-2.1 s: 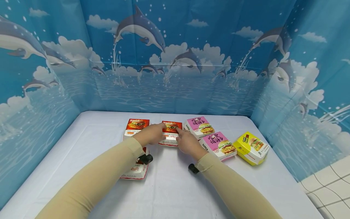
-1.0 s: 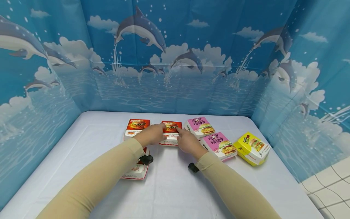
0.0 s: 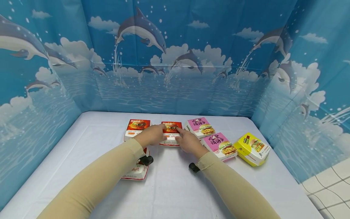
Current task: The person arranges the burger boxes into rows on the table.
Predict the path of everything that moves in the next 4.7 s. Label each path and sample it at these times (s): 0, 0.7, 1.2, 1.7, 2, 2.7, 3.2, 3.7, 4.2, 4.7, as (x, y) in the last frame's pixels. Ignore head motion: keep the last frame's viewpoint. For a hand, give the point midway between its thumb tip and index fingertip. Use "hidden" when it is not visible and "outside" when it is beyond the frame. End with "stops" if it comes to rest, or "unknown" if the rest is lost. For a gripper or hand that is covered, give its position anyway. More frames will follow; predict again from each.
left hand: (172, 134) (172, 134) (172, 134) (172, 133) (172, 133) (172, 128) (179, 128) (193, 131) (207, 142) (219, 148)
right hand: (181, 132) (181, 132) (181, 132) (181, 132) (181, 131) (183, 131) (189, 129) (207, 129) (223, 135) (226, 142)

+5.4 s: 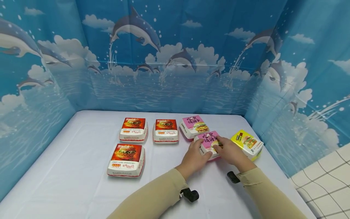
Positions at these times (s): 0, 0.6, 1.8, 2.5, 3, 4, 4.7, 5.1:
pink burger box: (211, 145) (211, 146) (210, 145) (211, 147) (208, 149) (192, 153) (181, 154) (175, 156)
right hand: (221, 142) (221, 142) (220, 142) (221, 144) (218, 146) (203, 152) (193, 153) (187, 155)

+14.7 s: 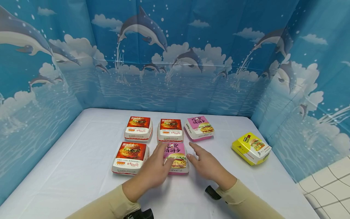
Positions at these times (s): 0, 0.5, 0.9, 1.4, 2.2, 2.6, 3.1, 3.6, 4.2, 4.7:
pink burger box: (199, 127) (199, 127) (200, 127) (201, 128) (200, 127) (200, 127) (200, 128) (201, 129) (205, 130) (205, 132)
left hand: (177, 149) (190, 134) (199, 125) (203, 123) (201, 130) (200, 130) (200, 130) (201, 130) (204, 133) (204, 133)
right hand: (193, 149) (207, 135) (213, 127) (214, 124) (211, 125) (212, 126) (212, 127) (213, 128) (217, 130) (217, 132)

